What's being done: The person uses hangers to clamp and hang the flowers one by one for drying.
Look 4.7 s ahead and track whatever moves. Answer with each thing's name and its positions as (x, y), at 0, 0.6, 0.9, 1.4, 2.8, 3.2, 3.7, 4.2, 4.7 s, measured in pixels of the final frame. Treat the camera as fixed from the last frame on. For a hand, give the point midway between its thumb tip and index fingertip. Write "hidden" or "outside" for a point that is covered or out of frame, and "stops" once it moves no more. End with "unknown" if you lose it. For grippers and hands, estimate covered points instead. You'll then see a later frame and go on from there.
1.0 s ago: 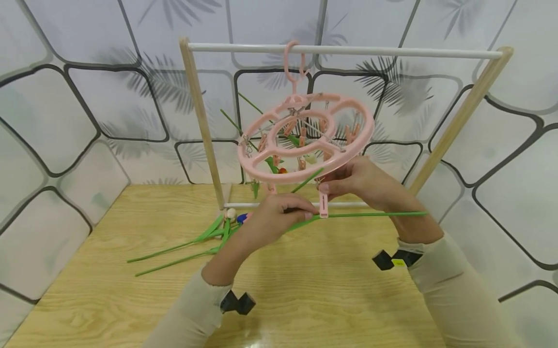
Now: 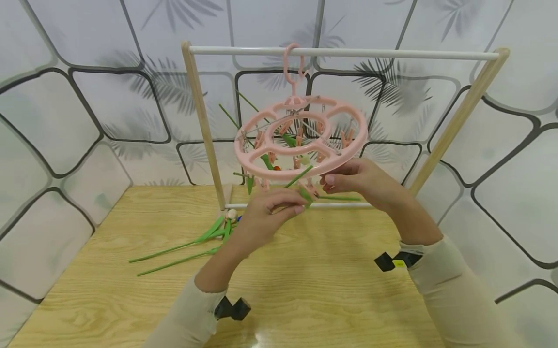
left hand: (305, 207) (284, 183) (281, 180) (275, 186) (175, 243) (167, 247) (174, 249) (174, 248) (179, 248)
right hand: (323, 176) (343, 190) (351, 186) (364, 152) (345, 161) stops

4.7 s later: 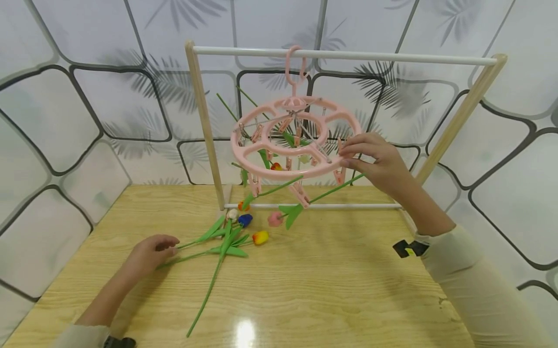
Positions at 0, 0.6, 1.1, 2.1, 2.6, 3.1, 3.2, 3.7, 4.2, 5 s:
white tulip: (221, 260) (221, 260) (221, 260) (215, 262) (202, 262) (195, 283) (197, 285) (225, 288) (251, 274) (278, 252)
left hand: (179, 247) (211, 265) (219, 271) (212, 268) (201, 272) (190, 292) (191, 295) (220, 296) (248, 279) (270, 256)
right hand: (342, 162) (340, 162) (341, 161) (340, 161) (339, 161) (339, 161) (339, 161) (341, 160) (365, 149) (340, 214)

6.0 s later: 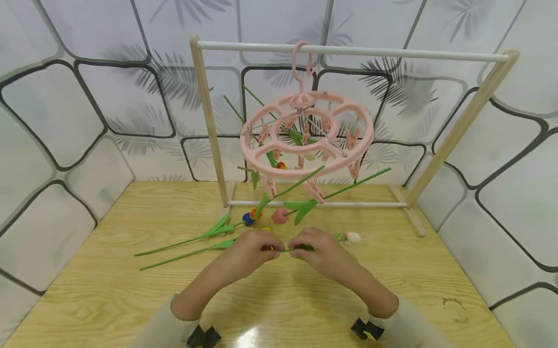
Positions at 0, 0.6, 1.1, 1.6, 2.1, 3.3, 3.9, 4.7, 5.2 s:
white tulip: (288, 250) (300, 238) (301, 239) (297, 241) (292, 240) (296, 244) (286, 242) (289, 245) (288, 247)
left hand: (282, 253) (280, 248) (296, 239) (298, 239) (295, 236) (299, 242) (288, 243) stops
right hand: (289, 253) (297, 243) (300, 237) (298, 237) (308, 225) (318, 220) (367, 177) (367, 145) (356, 153)

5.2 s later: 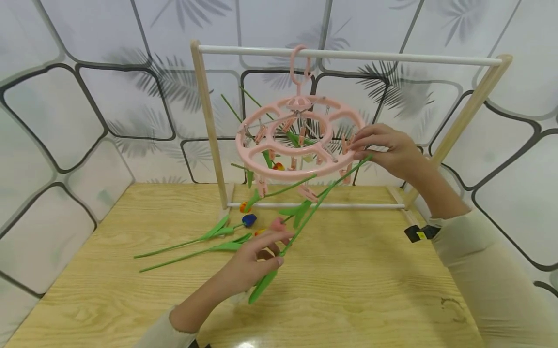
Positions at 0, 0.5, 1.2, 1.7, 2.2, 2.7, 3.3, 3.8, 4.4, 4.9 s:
pink round clip hanger: (301, 137) (297, 137) (292, 138) (290, 138) (289, 139) (304, 138) stops
white tulip: (288, 247) (293, 249) (294, 254) stops
left hand: (290, 246) (294, 249) (296, 254) stops
right hand: (354, 154) (342, 164) (298, 172) (271, 169) (267, 164) (303, 149) (338, 175) (345, 174) (341, 163) (339, 163)

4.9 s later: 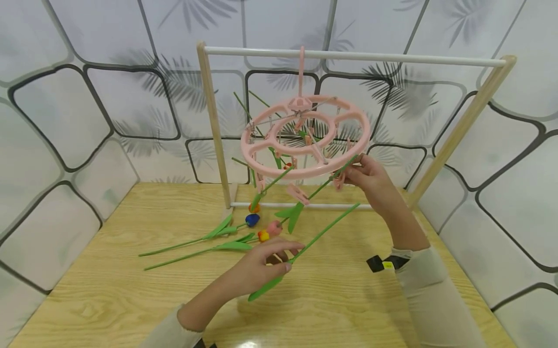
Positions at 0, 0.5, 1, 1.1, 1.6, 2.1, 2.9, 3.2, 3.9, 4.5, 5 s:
white tulip: (298, 254) (299, 255) (298, 255) (298, 255) (299, 254) (305, 247) (322, 218) (325, 210) (328, 206) stops
left hand: (299, 256) (299, 256) (299, 255) (299, 255) (299, 255) (306, 247) (321, 219) (327, 210) (332, 202) stops
right hand: (342, 165) (340, 176) (342, 172) (344, 173) (338, 175) (337, 178) (344, 175) (338, 177) (331, 181) stops

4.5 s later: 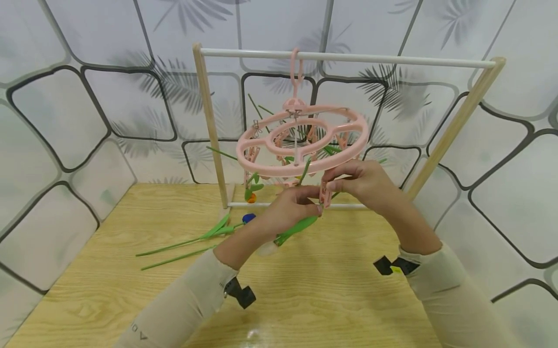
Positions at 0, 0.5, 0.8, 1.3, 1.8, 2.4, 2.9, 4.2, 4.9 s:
white tulip: (322, 207) (321, 207) (322, 208) (321, 207) (323, 201) (313, 199) stops
left hand: (325, 200) (325, 200) (325, 202) (323, 202) (311, 207) (301, 213) (293, 213) (227, 231) (175, 234)
right hand: (325, 184) (324, 183) (324, 184) (324, 182) (325, 180) (338, 172) (350, 155) (334, 162) (332, 162)

